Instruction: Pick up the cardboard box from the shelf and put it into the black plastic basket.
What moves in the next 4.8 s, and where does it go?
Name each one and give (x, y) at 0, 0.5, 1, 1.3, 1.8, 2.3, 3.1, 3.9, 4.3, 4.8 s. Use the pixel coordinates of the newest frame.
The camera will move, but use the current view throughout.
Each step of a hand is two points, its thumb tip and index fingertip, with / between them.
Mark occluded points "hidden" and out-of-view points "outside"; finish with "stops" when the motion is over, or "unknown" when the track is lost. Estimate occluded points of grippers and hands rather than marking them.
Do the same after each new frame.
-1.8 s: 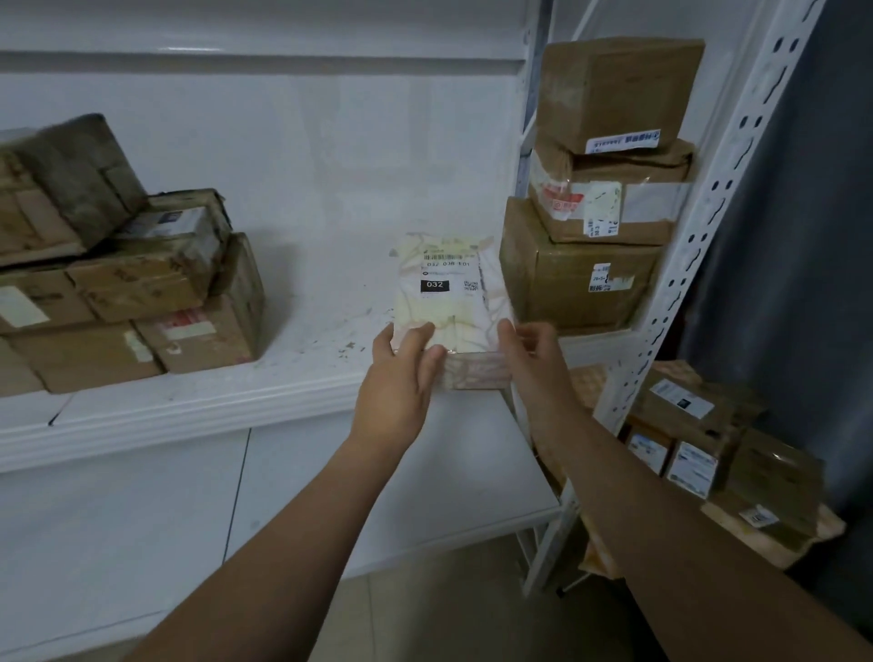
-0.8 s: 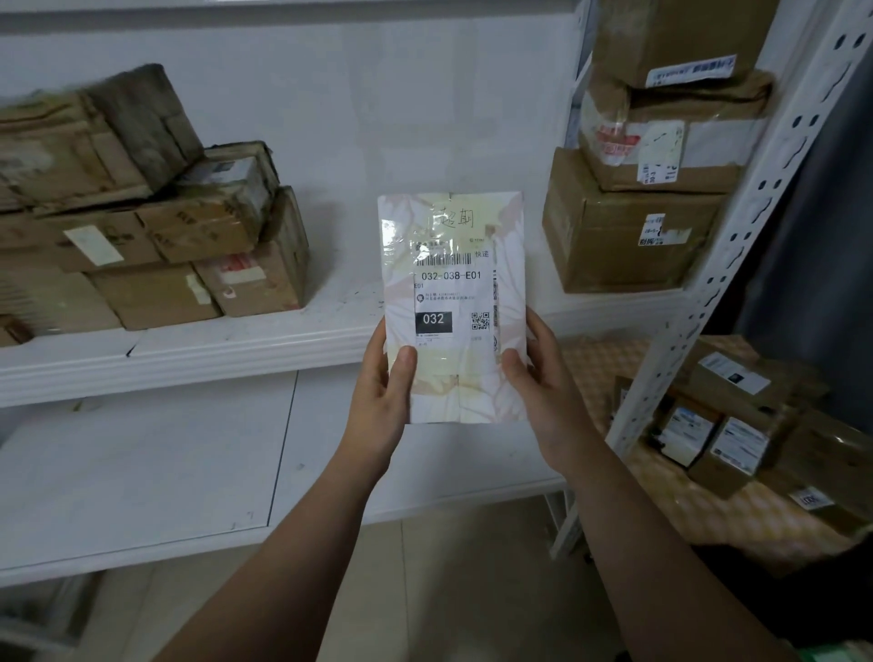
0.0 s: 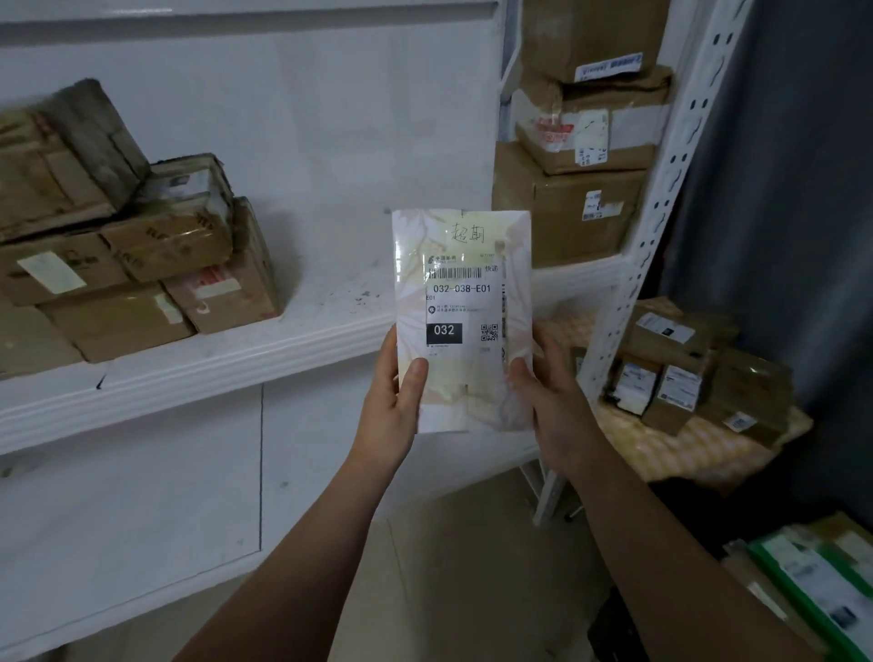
white floral-patterned box: (462, 319) (578, 520) outside outside hidden outside outside outside outside hidden
left hand: (424, 357)/(413, 317) (518, 547)/(504, 495) outside outside unknown
right hand: (509, 362)/(518, 318) (632, 605)/(654, 556) outside unknown

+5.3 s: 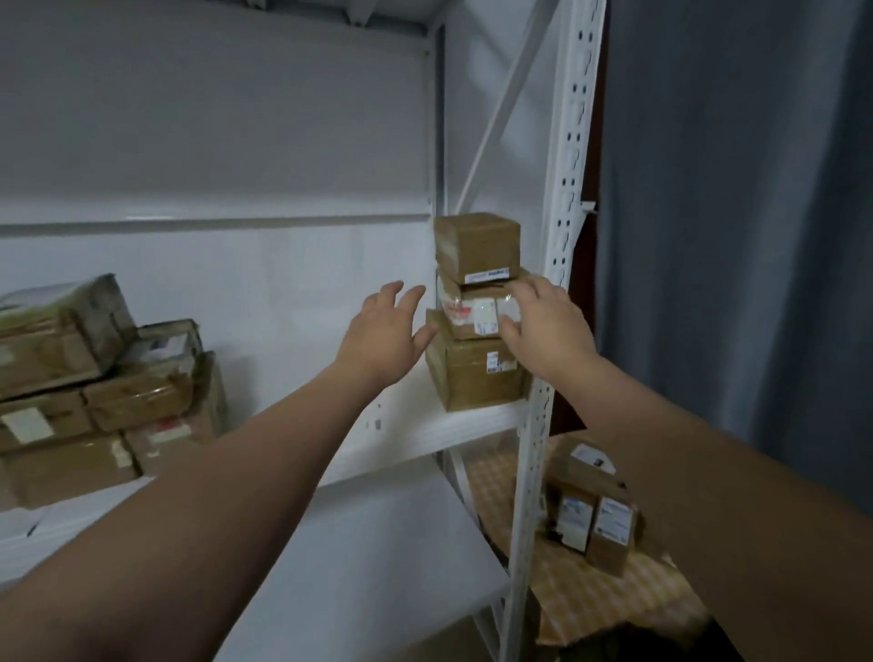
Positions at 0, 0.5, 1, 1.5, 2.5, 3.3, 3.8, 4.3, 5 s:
small brown box marked 2-1-5: (477, 248) (473, 239) (430, 199) (383, 217) (355, 246) (384, 386) (460, 603) outside hidden
left hand: (433, 318)/(418, 279) (439, 238)/(437, 223) (402, 193)/(375, 166) (350, 205)/(339, 180) (326, 226)/(314, 201) (372, 381)/(347, 343) (450, 581)/(439, 546) outside unknown
right hand: (503, 312)/(509, 284) (447, 251)/(483, 219) (445, 204)/(466, 196) (438, 189)/(414, 218) (375, 234)/(386, 207) (412, 372)/(407, 357) (498, 609)/(506, 595) outside unknown

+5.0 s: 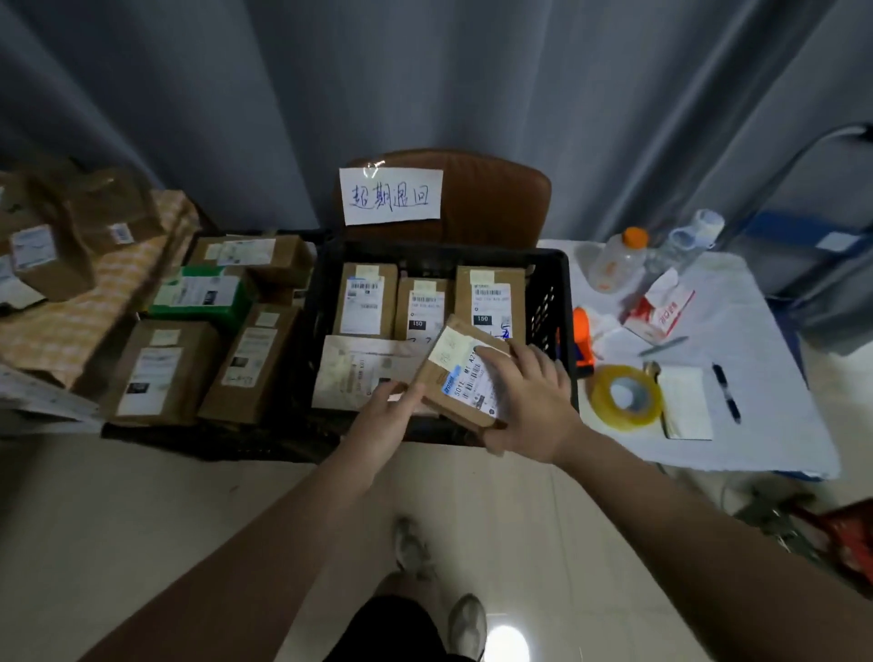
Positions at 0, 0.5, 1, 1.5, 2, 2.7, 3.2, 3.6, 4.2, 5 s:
small brown box marked 2-1-5: (468, 377) (481, 371) (490, 373) (488, 384) (484, 381) (482, 390) hidden hidden hidden hidden
left hand: (424, 376)/(407, 380) (427, 389)/(419, 384) (454, 398)/(432, 407) (448, 396)/(429, 404) (443, 392)/(427, 393) (175, 357)/(134, 330) outside unknown
right hand: (476, 435)/(483, 345) (504, 414)/(483, 356) (506, 418)/(485, 369) (497, 416)/(484, 405) (494, 408)/(486, 408) (258, 294)/(239, 279) outside unknown

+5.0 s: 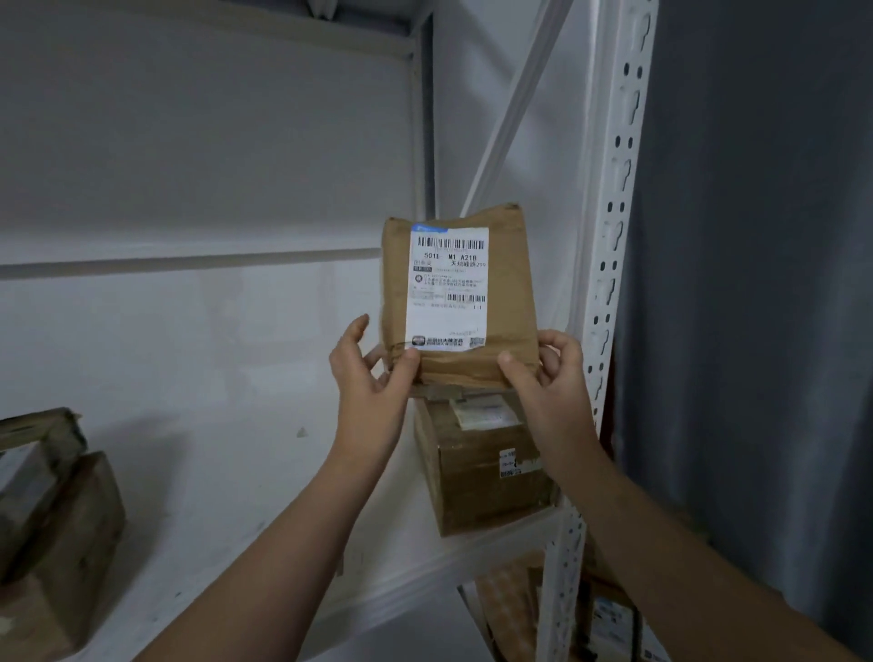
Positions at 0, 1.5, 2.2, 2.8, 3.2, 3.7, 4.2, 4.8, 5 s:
crumpled brown box with white and red tape: (458, 300) (207, 484) (192, 522) stops
large brown box with clear tape and yellow note: (484, 461) (484, 461) (484, 461) (482, 439) (432, 420) (421, 456) (357, 528) outside outside
left hand: (409, 348)/(374, 313) (151, 553)/(136, 483) (318, 515)/(319, 485) (454, 451)/(443, 434) (386, 480)/(389, 502) (369, 491)/(337, 483) (235, 577)/(207, 507) outside unknown
right hand: (500, 358)/(526, 330) (235, 532)/(230, 474) (387, 468)/(386, 439) (524, 446)/(523, 417) (495, 407)/(489, 399) (504, 448)/(502, 415) (459, 562)/(463, 459) unknown

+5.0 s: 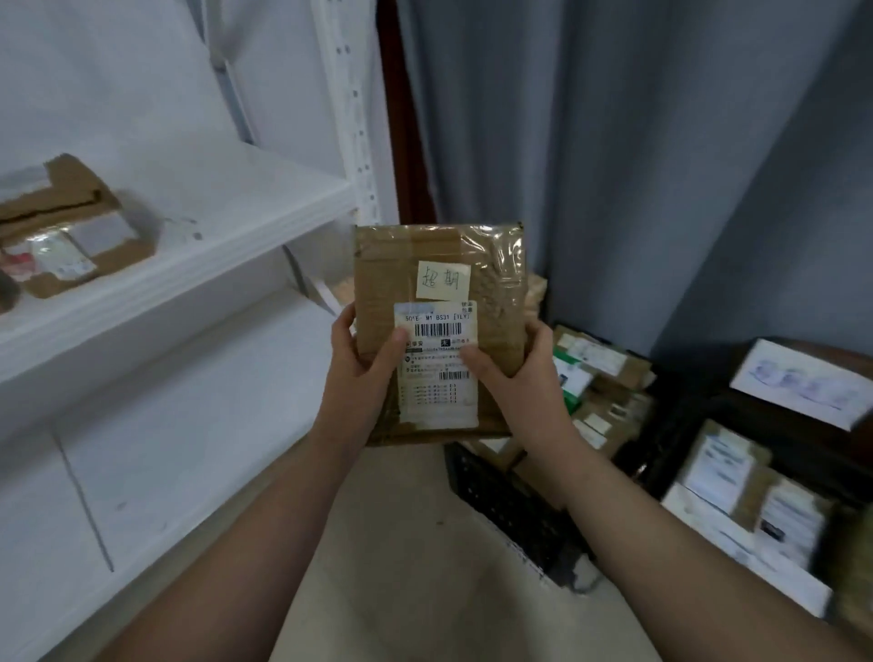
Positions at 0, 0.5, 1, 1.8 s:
large brown box with clear tape and yellow note: (439, 333) (851, 527) outside (798, 464)
left hand: (403, 330)/(372, 301) (772, 486)/(716, 462) (864, 568)/(802, 530) (809, 433)/(748, 403)
right hand: (460, 349)/(506, 312) outside outside (833, 481)/(862, 476)

